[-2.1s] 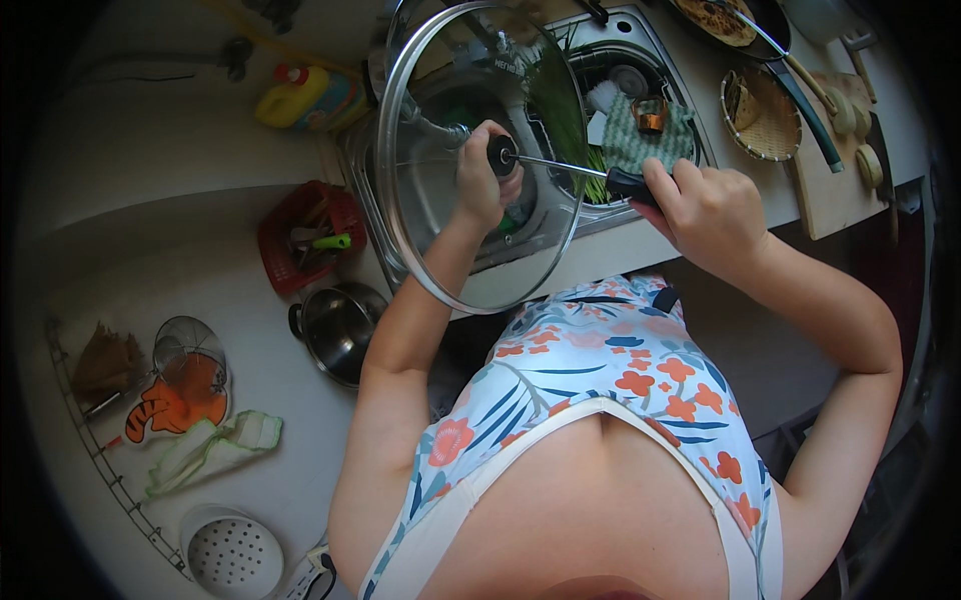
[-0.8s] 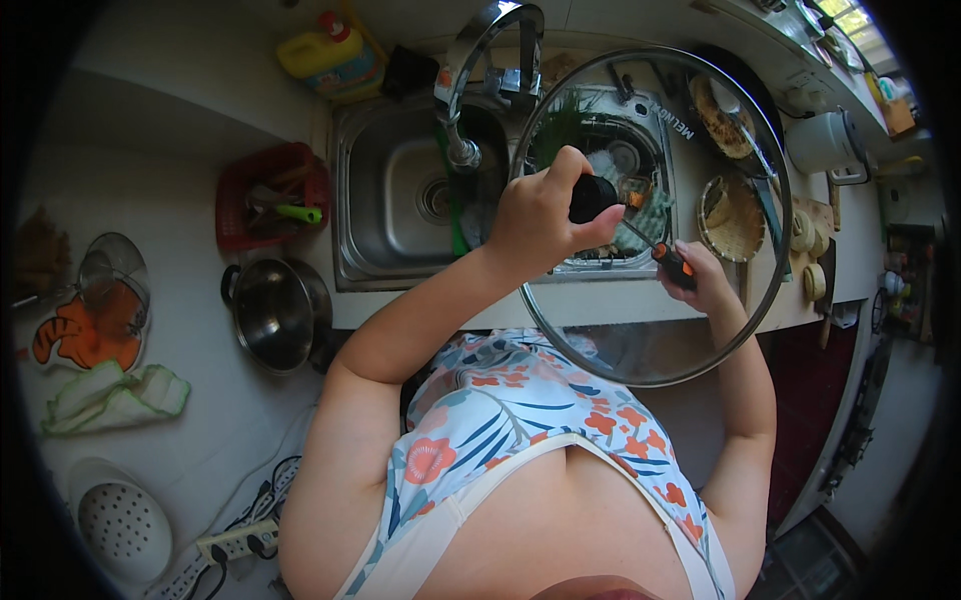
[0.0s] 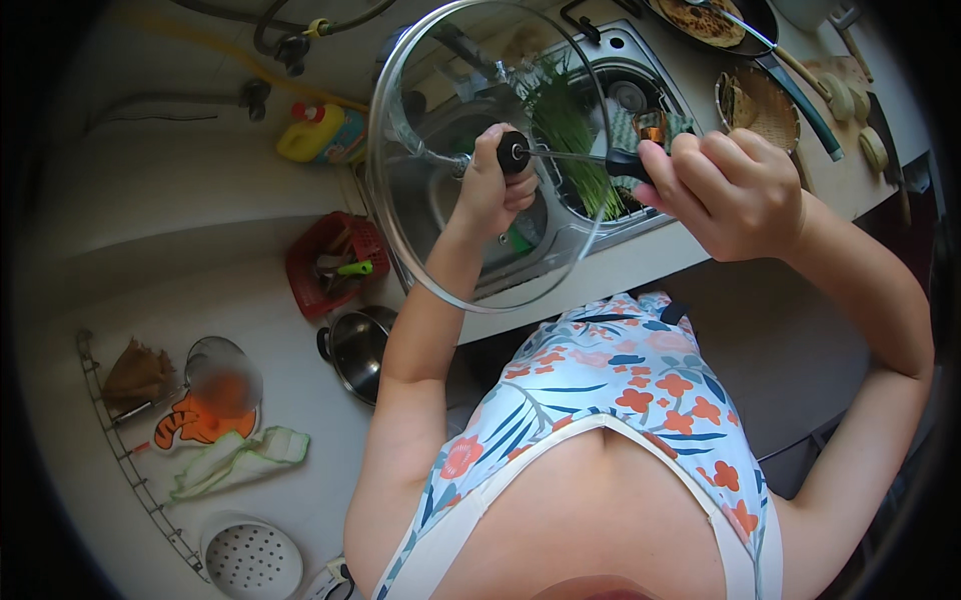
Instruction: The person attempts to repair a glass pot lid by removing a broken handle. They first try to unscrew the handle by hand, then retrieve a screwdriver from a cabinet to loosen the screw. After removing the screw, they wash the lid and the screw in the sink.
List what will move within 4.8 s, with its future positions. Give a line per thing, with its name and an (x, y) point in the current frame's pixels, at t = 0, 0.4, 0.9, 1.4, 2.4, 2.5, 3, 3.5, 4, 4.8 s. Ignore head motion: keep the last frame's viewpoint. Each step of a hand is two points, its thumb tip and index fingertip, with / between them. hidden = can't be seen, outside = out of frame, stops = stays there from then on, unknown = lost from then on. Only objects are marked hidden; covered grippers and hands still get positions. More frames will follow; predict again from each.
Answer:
glass pot lid with black knob: (493, 156) (484, 163) (485, 167) (487, 172) (496, 175) (490, 177) (474, 172) (485, 173) stops
black and orange screwdriver: (619, 163) (650, 147) (646, 155) (653, 172) (647, 169) (646, 171) (634, 177) (629, 174) (646, 186) (646, 194)
left hand: (495, 127)/(518, 146) (491, 127)/(521, 153) (497, 126)/(524, 150) (501, 131)/(533, 152) (511, 140)/(540, 161) (500, 138)/(530, 159) (491, 132)/(521, 156) (494, 137)/(524, 161) stops
right hand: (655, 176)/(671, 150) (690, 111)/(684, 129) (711, 179)/(690, 141) (682, 157)/(705, 200) (698, 192)/(673, 147) (693, 192)/(677, 158) (672, 160)/(700, 185) (667, 199)/(665, 173) (676, 187)/(691, 190) (690, 161)/(684, 225)

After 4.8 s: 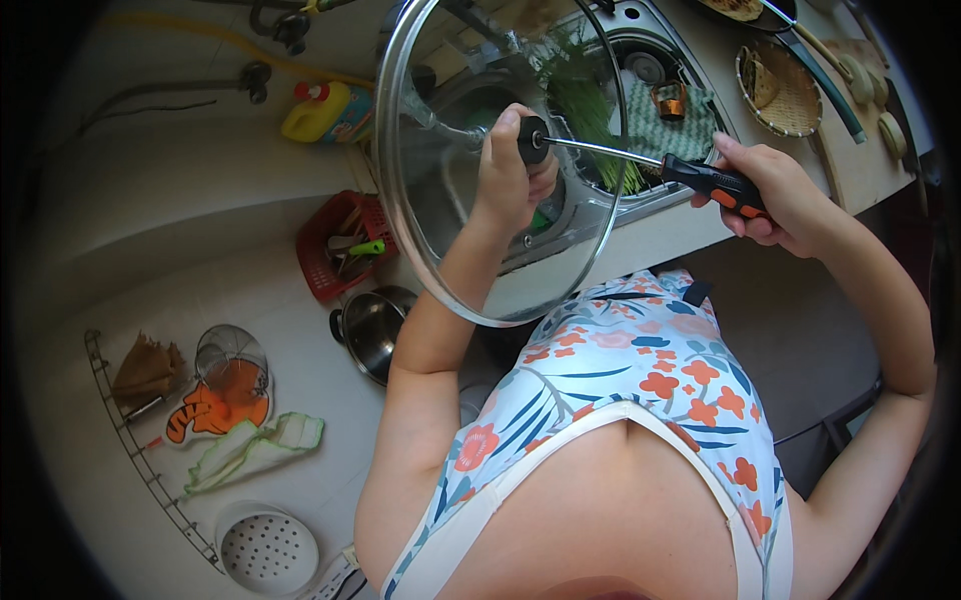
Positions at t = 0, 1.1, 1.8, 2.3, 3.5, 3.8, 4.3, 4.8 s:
glass pot lid with black knob: (502, 150) (532, 144) (468, 176) (363, 303) (456, 201) (467, 196) (479, 197) (495, 203)
black and orange screwdriver: (671, 168) (761, 116) (706, 110) (642, 122) (575, 148) stops
chrome faucet lever: hidden hidden hidden hidden (459, 57) (479, 71) (451, 69) (451, 69)
left hand: (512, 109)/(536, 131) (522, 109)/(557, 136) (442, 142)/(490, 163) (332, 298)/(362, 293) (448, 189)/(462, 205) (458, 184)/(470, 200) (469, 190)/(484, 195) (492, 199)/(503, 188)
right hand: (719, 134)/(712, 201) (778, 150)/(763, 130) (705, 137)/(695, 129) (651, 148)/(640, 147) (508, 77)/(497, 54) (443, 50)/(450, 26) (509, 139)/(482, 117) (507, 181)/(493, 149)

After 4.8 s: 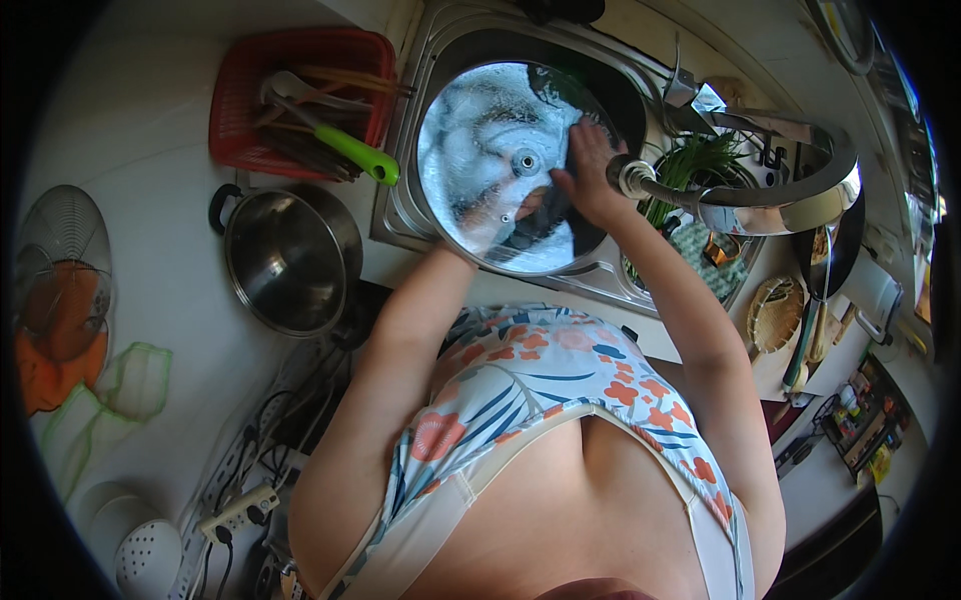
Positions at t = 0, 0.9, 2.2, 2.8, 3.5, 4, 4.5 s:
glass pot lid with black knob: (518, 167) (524, 169) (556, 140) (543, 146) (547, 165) (532, 143) (533, 153)
left hand: (521, 162)/(537, 159) (502, 144)/(522, 162) (481, 128)/(477, 139) (523, 170)/(509, 127) (518, 210)/(541, 192) (478, 144)/(485, 130) (439, 149)/(459, 138)
right hand: (561, 169)/(577, 129) (454, 187)/(449, 138) (642, 170)/(649, 161) (627, 176)/(632, 165) (611, 154)/(605, 145) (507, 182)/(541, 160) (490, 198)/(507, 162)

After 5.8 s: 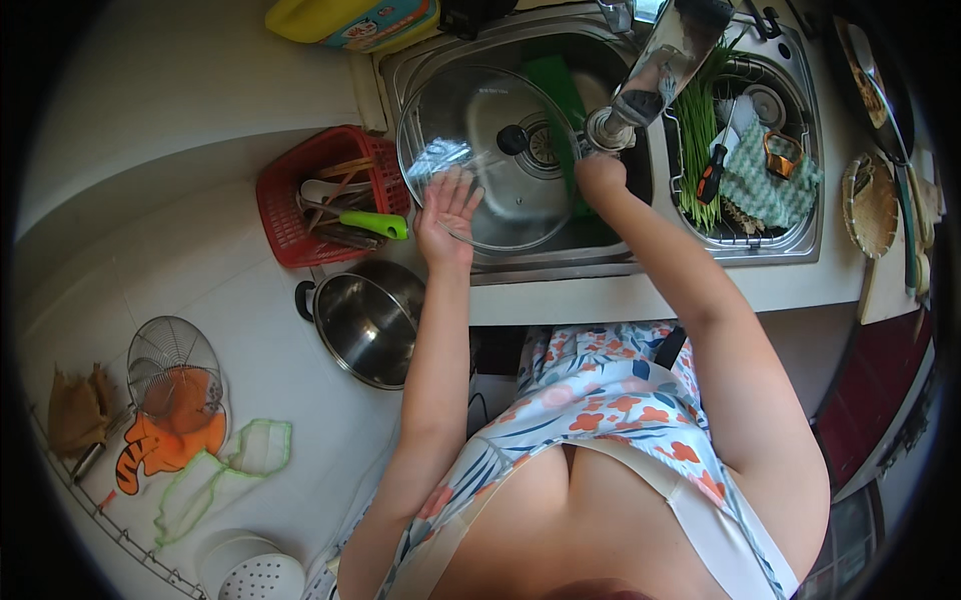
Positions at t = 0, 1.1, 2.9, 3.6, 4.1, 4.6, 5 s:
glass pot lid with black knob: (493, 156) (543, 151) (545, 149) (540, 144) (514, 153) (535, 153) (545, 148)
gray mesh scrubbing cloth: hidden (546, 131) (511, 103) (580, 169) (543, 136) (499, 100) (503, 94)
left hand: (423, 189)/(442, 171) (489, 162)/(506, 154) (481, 144)/(513, 150) (470, 161)/(496, 159) (433, 185)/(463, 172) (464, 154)/(489, 151) (505, 157)/(508, 145)
right hand: (590, 172)/(590, 174) (535, 169)/(546, 144) (511, 137)/(508, 100) (554, 193)/(566, 161) (568, 149)/(562, 129) (528, 148)/(495, 124) (519, 142)/(500, 120)

